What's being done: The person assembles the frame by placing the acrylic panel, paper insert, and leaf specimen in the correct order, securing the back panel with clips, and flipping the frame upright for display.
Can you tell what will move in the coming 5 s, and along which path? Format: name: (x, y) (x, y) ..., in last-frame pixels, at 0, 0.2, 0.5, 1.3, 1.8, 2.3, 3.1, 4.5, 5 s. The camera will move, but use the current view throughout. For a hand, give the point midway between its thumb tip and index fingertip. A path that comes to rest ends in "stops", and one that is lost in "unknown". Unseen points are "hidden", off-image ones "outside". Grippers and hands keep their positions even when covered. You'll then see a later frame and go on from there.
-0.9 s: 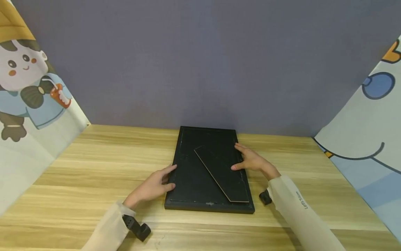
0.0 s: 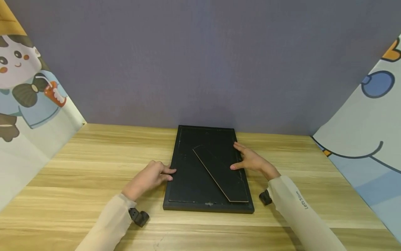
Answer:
left hand: (175, 176) (175, 176) (175, 176) (174, 175) (169, 174) (164, 172) (169, 183) (171, 190) (186, 189)

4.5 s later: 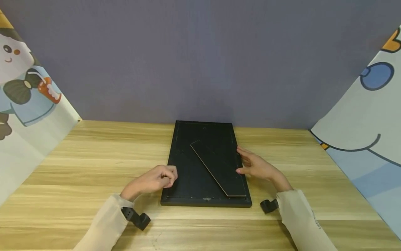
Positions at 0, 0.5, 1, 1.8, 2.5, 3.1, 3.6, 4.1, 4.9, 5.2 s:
left hand: (168, 186) (183, 185) (188, 188) (186, 185) (185, 186) (185, 186) (185, 187) (184, 187) (184, 186) (183, 180)
right hand: (239, 160) (239, 161) (229, 172) (216, 195) (217, 200) (218, 199) (219, 198) (220, 200) (216, 195) (219, 186)

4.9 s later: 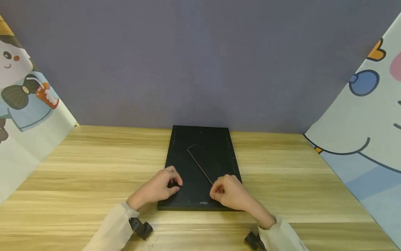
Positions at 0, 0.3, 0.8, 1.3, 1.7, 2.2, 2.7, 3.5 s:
black picture frame: (202, 165) (202, 164) (201, 165) (201, 164) (202, 165) (202, 168) (202, 175) (202, 179)
left hand: (181, 190) (180, 184) (172, 164) (174, 169) (174, 169) (174, 173) (175, 166) (187, 139)
right hand: (213, 198) (216, 189) (222, 166) (222, 146) (220, 142) (221, 147) (222, 153) (221, 155)

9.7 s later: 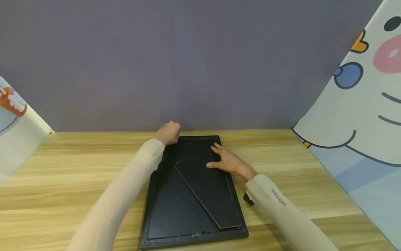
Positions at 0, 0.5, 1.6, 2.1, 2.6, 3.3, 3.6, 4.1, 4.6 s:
left hand: (176, 137) (174, 138) (176, 139) (177, 139) (177, 139) (159, 146) (157, 151) (158, 156) (158, 156)

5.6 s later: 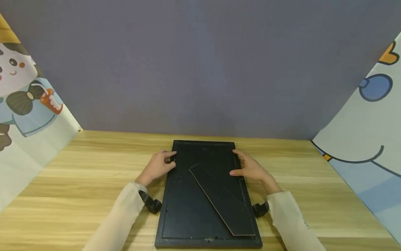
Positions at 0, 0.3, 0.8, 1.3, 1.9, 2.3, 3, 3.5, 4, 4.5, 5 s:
black picture frame: (206, 188) (206, 188) (206, 188) (206, 189) (205, 177) (206, 169) (208, 148) (210, 138) (210, 129) (213, 127) (213, 127)
left hand: (176, 157) (170, 159) (167, 171) (172, 173) (170, 164) (168, 155) (167, 139) (169, 130) (170, 125) (172, 124) (174, 125)
right hand: (234, 161) (240, 163) (242, 169) (241, 170) (242, 159) (243, 151) (248, 132) (249, 125) (251, 123) (252, 124) (256, 128)

